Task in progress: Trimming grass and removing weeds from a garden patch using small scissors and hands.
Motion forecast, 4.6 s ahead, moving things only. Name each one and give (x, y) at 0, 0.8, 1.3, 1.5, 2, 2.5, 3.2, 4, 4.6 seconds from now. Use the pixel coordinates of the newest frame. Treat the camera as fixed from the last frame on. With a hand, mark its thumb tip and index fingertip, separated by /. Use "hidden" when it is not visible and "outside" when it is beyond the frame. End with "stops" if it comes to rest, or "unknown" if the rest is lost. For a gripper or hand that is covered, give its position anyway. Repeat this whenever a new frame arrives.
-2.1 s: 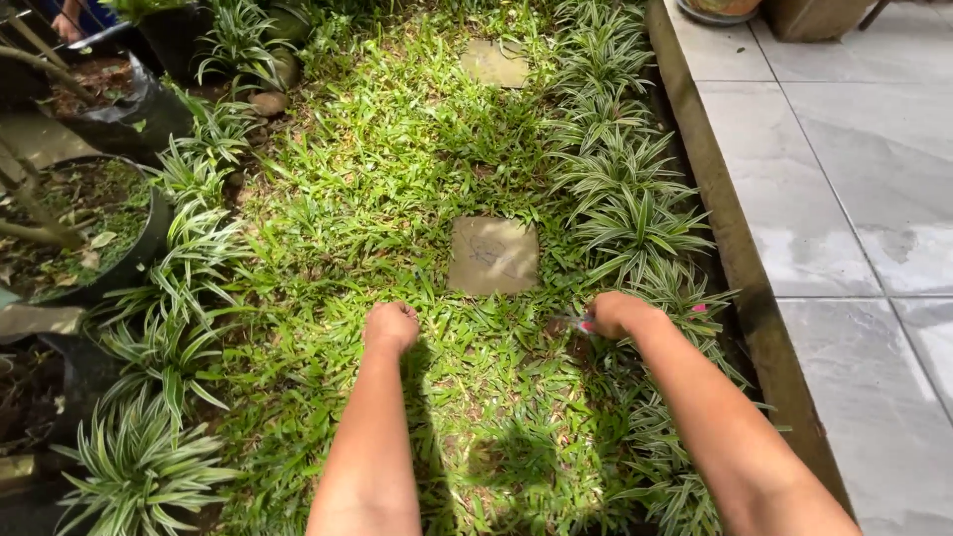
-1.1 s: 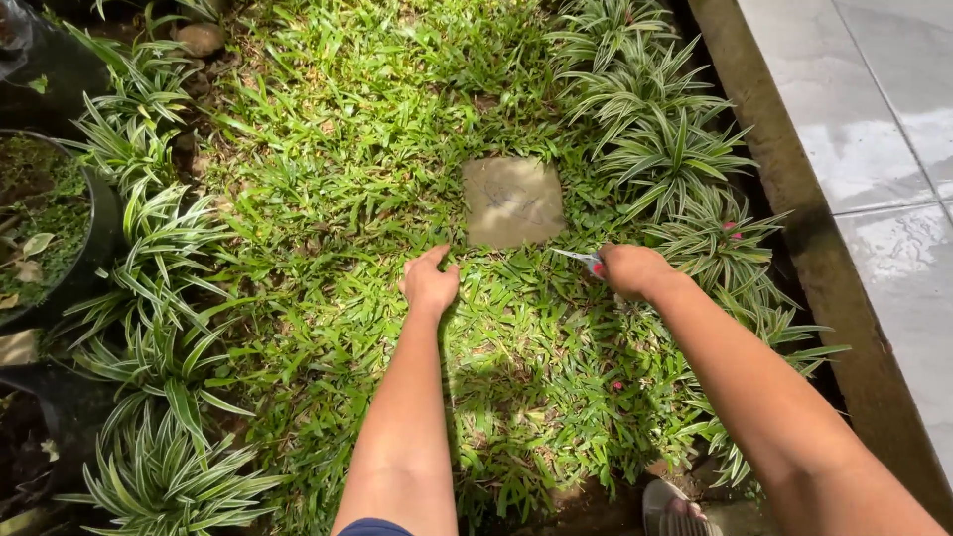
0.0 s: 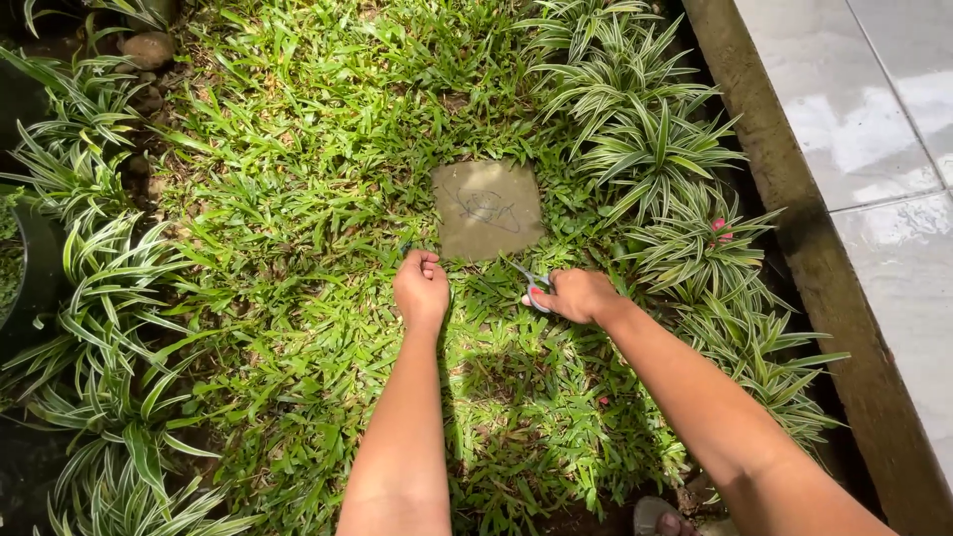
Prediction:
small scissors with blue and pink handles: (535, 287) (514, 286) (486, 353) (475, 365) (425, 346) (369, 353) (391, 380) (407, 381) (389, 410)
left hand: (435, 273)/(438, 267) (375, 282)/(375, 271) (337, 304)/(336, 296) (336, 299)/(337, 290) (257, 389)/(264, 390) (197, 521)/(201, 514) (221, 461)/(222, 454) (293, 408)/(295, 411) (231, 450)/(238, 438)
right hand: (531, 299)/(559, 301) (520, 303)/(537, 298) (500, 375)/(514, 351) (488, 378)/(504, 372) (437, 368)/(456, 336) (388, 360)/(397, 342) (410, 388)/(423, 373) (425, 394)/(440, 381) (402, 419)/(421, 407)

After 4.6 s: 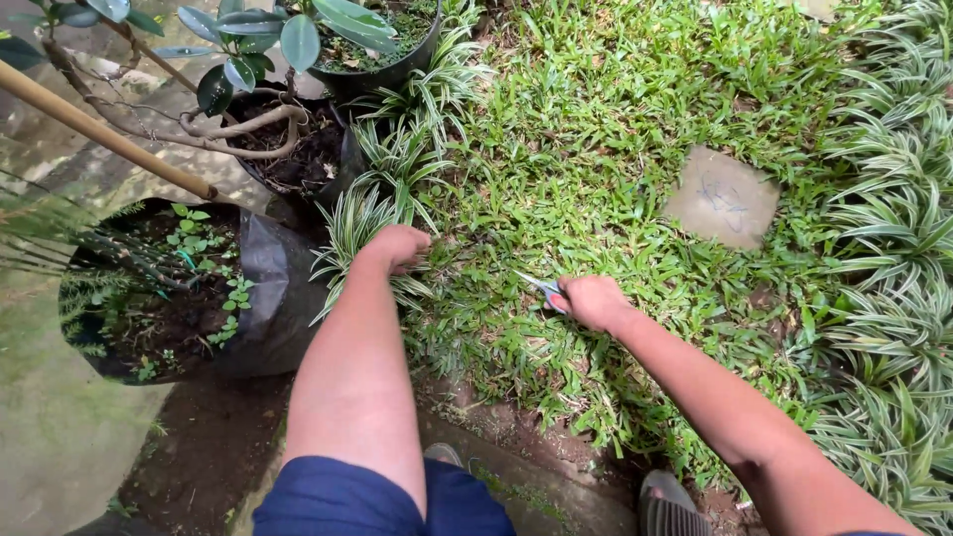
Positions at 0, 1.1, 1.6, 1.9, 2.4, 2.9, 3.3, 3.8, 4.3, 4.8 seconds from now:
small scissors with blue and pink handles: (546, 290) (511, 296) (515, 295) (513, 289) (523, 291) (539, 300) (602, 300) (592, 323) (582, 329) (589, 322)
left hand: (425, 241)/(428, 239) (413, 284)/(418, 280) (414, 274)/(419, 271) (414, 271)/(420, 269) (418, 266)/(423, 264) (420, 264)/(423, 261) (405, 264)/(411, 265) (513, 303)/(517, 302) (529, 342)/(531, 340) (530, 335)/(533, 334)
right hand: (555, 302)/(569, 306) (521, 311)/(535, 298) (523, 310)/(541, 303) (523, 303)/(536, 297) (534, 306)/(548, 298) (552, 318)/(566, 298) (619, 315)/(629, 310) (609, 341)/(619, 316) (601, 346)/(605, 322) (607, 333)/(608, 308)

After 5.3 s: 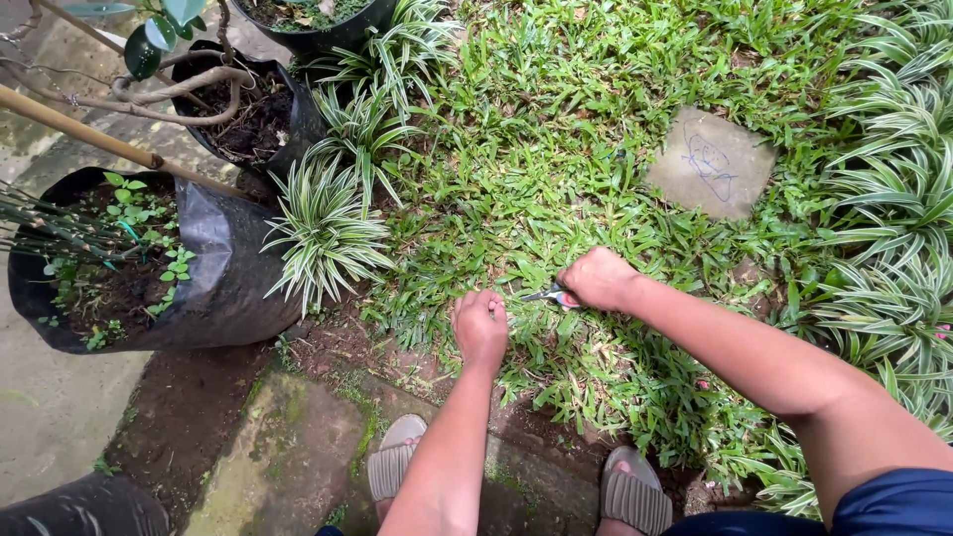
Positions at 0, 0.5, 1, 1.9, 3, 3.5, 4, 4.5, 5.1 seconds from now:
small scissors with blue and pink handles: (554, 295) (562, 292) (568, 255) (482, 252) (521, 289) (500, 288) (509, 290) stops
left hand: (500, 309)/(502, 308) (502, 308)/(506, 308) (470, 267)/(470, 266) (364, 288)/(371, 283) (371, 277)/(371, 277) (375, 282)/(380, 289) (376, 290)/(380, 295) (381, 289)/(386, 292) (393, 282)/(398, 287)
right hand: (572, 304)/(582, 289) (578, 308)/(592, 298) (573, 270)/(595, 264) (489, 268)/(499, 258) (537, 307)/(554, 286) (515, 305)/(532, 295) stops

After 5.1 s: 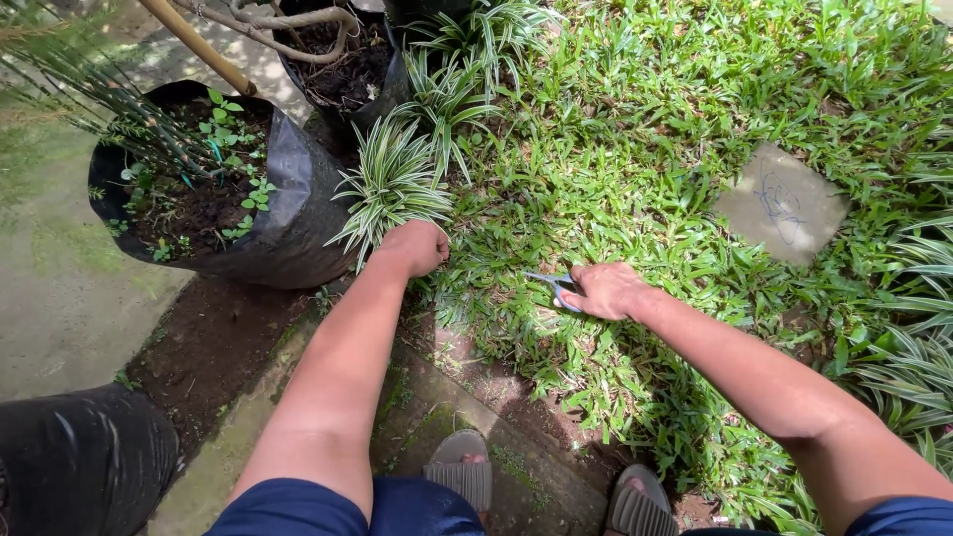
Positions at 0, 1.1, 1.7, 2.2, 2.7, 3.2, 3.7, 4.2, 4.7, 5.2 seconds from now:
small scissors with blue and pink handles: (555, 283) (556, 284) (558, 283) (556, 283) (558, 280) (548, 275) (547, 279) (555, 274) (550, 261) (593, 291)
left hand: (441, 257)/(443, 262) (457, 260)/(460, 265) (447, 260)/(451, 266) (452, 260)/(457, 264) (449, 262)/(453, 267) (446, 265)/(450, 268) (453, 267)/(456, 272) (451, 268)/(454, 274) (463, 268)/(467, 272) (497, 263)/(492, 258)
right hand: (565, 298)/(583, 298) (564, 298)/(580, 300) (566, 297)/(583, 300) (565, 297)/(581, 297) (572, 294)/(587, 295) (561, 292)/(579, 292) (557, 299)/(577, 281) (573, 288)/(581, 275) (563, 280)/(576, 273) (600, 309)/(622, 309)

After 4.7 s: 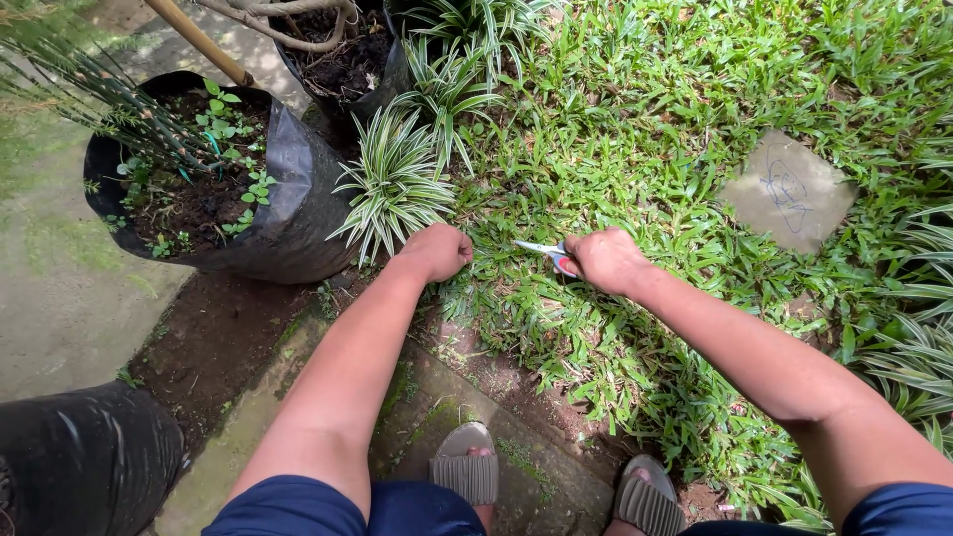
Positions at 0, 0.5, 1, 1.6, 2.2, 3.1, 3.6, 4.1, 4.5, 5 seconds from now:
small scissors with blue and pink handles: (554, 253) (598, 283) (626, 239) (586, 254) (577, 232) (577, 241) (575, 241) (568, 239) (581, 243) (583, 230)
left hand: (466, 261)/(470, 265) (500, 255)/(495, 250) (555, 118)/(557, 116) (537, 228)/(539, 225) (537, 213)/(543, 215) (524, 206)/(530, 209) (521, 212)/(530, 213) (529, 236)/(533, 229) (512, 223)/(519, 218) (505, 216)/(510, 213)
right hand: (568, 271)/(581, 264) (605, 301)/(627, 300) (611, 230)/(619, 252) (579, 253)/(584, 276) (567, 229)/(572, 258) (574, 243)/(582, 264) (571, 242)/(580, 262) (570, 252)/(586, 264) (582, 253)/(598, 264) (583, 241)/(596, 252)

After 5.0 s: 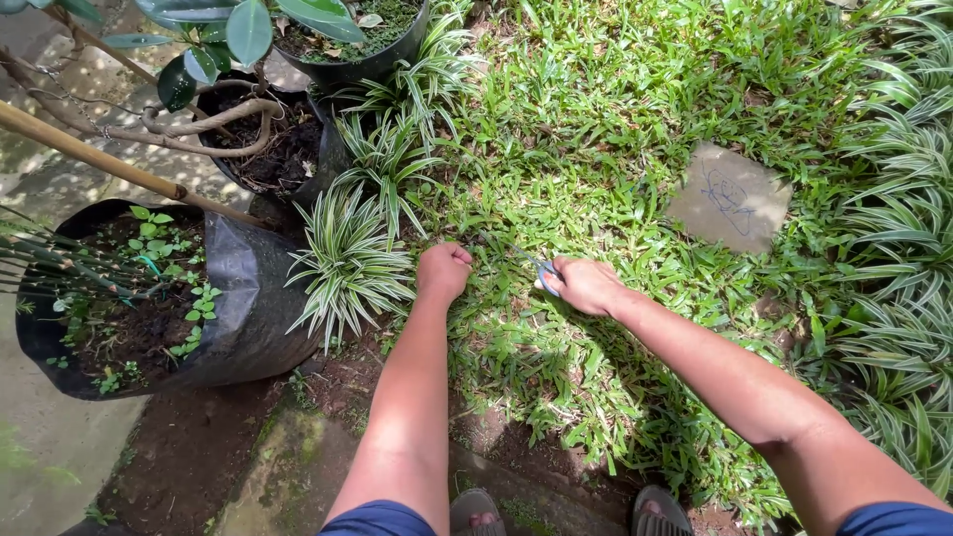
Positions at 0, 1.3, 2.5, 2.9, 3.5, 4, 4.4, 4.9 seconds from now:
small scissors with blue and pink handles: (543, 271) (542, 264) (553, 282) (536, 317) (525, 327) (523, 317) (523, 317) (541, 332)
left hand: (466, 269)/(471, 265) (456, 270)/(463, 268) (478, 294)/(480, 290) (461, 304)/(457, 308) (451, 296)/(452, 302) stops
right hand: (546, 283)/(561, 290) (557, 279)/(569, 269) (554, 293)/(570, 305) (531, 319)/(547, 349) (525, 340)/(548, 343) (533, 333)/(548, 339) (529, 332)/(545, 339) (554, 353)/(570, 332)

